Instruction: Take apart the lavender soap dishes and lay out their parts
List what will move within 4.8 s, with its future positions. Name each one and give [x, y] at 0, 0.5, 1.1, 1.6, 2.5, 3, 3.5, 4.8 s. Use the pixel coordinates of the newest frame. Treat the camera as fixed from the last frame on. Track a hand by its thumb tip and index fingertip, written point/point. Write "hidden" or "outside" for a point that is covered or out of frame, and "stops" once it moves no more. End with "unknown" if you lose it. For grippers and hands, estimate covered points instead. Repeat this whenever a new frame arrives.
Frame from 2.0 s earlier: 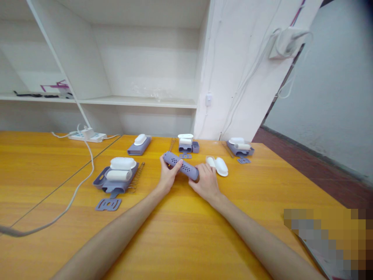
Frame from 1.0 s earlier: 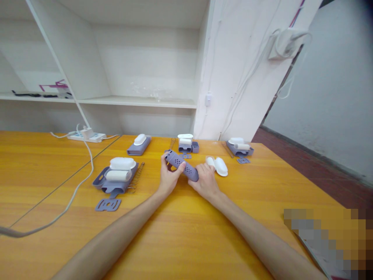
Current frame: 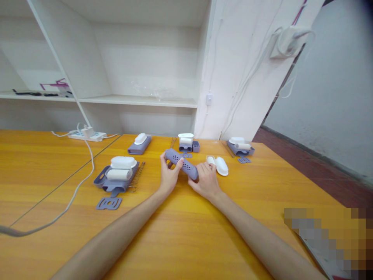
lavender perforated soap dish body: [181, 164] [182, 164] [184, 162] [186, 161] [188, 158] [187, 158] [189, 155] [178, 139]
left hand: [182, 159]/[171, 152] [182, 160]/[172, 152] [183, 156]/[174, 152] [185, 154]/[177, 154] [187, 152]/[175, 150] [190, 152]/[176, 148] [195, 152]/[180, 145] [177, 132]/[165, 133]

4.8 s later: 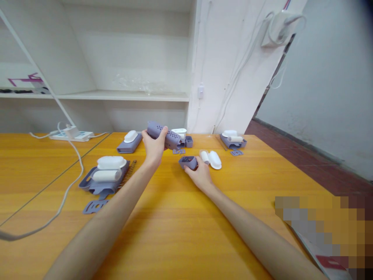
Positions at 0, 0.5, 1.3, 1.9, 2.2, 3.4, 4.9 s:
lavender perforated soap dish body: [164, 135] [152, 146] [161, 171] stops
lavender oval end cap: [188, 163] [196, 156] [191, 158] [188, 164] [184, 166] stops
lavender flat slotted plate: hidden hidden [177, 136] [181, 140] [154, 125] [196, 163] hidden
metal wire spring: hidden hidden hidden hidden [162, 130] [186, 154] hidden
left hand: [166, 128]/[154, 129] [161, 139]/[148, 134] [185, 154]/[182, 145] [187, 158]/[187, 157] [178, 139]/[176, 140] [173, 137]/[167, 151] [174, 161]/[166, 153]
right hand: [186, 166]/[188, 161] [194, 158]/[197, 155] [187, 162]/[190, 156] [183, 167]/[186, 159] [180, 172]/[185, 165] [199, 155]/[202, 148] [194, 164]/[192, 156]

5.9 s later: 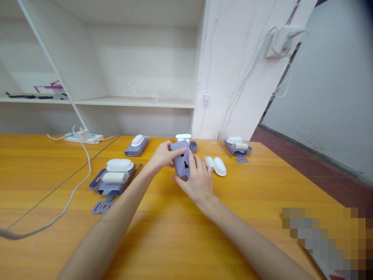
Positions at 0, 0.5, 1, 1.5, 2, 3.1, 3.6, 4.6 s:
lavender perforated soap dish body: [181, 159] [202, 152] [247, 171] [250, 173] [253, 174] [262, 179] stops
left hand: [186, 149]/[177, 149] [181, 148]/[177, 148] [162, 161]/[157, 163] stops
right hand: [176, 174]/[190, 152] [201, 162]/[211, 140] [242, 174]/[251, 161] [242, 172]/[251, 163] [247, 174]/[252, 164] [252, 175]/[257, 163] [225, 160]/[224, 156] [204, 161]/[205, 161]

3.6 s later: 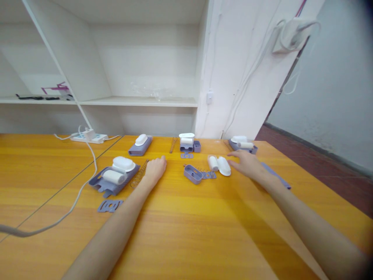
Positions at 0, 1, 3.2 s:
white cylindrical roller: [213, 163] [207, 160] [271, 174]
right hand: [229, 160]/[228, 155] [208, 160]/[209, 160] [284, 176]/[262, 167]

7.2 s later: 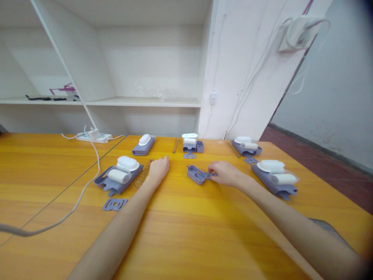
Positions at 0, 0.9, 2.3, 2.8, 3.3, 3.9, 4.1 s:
lavender oval end cap: [196, 174] [196, 174] [239, 150] [302, 178] [300, 183] stops
metal wire spring: [207, 172] [242, 171] [251, 177] stops
right hand: [211, 177]/[210, 175] [247, 183]/[247, 183] [243, 154]/[242, 157] [301, 176]/[308, 176] [301, 162]/[304, 164] [211, 190]/[206, 176] [211, 194]/[208, 180]

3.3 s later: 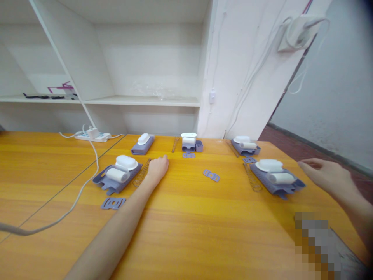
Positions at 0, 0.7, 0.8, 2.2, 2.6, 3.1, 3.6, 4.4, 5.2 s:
lavender flat slotted plate: [212, 175] [207, 173] [210, 179] [289, 206] [287, 204] [291, 205] stops
assembled lavender soap dish with white top: [143, 144] [143, 144] [143, 144] [143, 144] [143, 144] [143, 144] [143, 144] [147, 144] [152, 144]
left hand: [167, 160]/[165, 161] [168, 160]/[165, 161] [168, 160]/[165, 161] [168, 160]/[165, 161] [168, 160]/[165, 161] [168, 160]/[165, 161] [166, 158]/[163, 157] [163, 152]/[154, 143] [164, 148]/[148, 139]
right hand: [300, 162]/[302, 164] [209, 189]/[205, 175] [210, 193]/[207, 179] [287, 217]/[281, 211] [286, 203]/[280, 193] [215, 165]/[213, 164] [204, 170]/[203, 170] stops

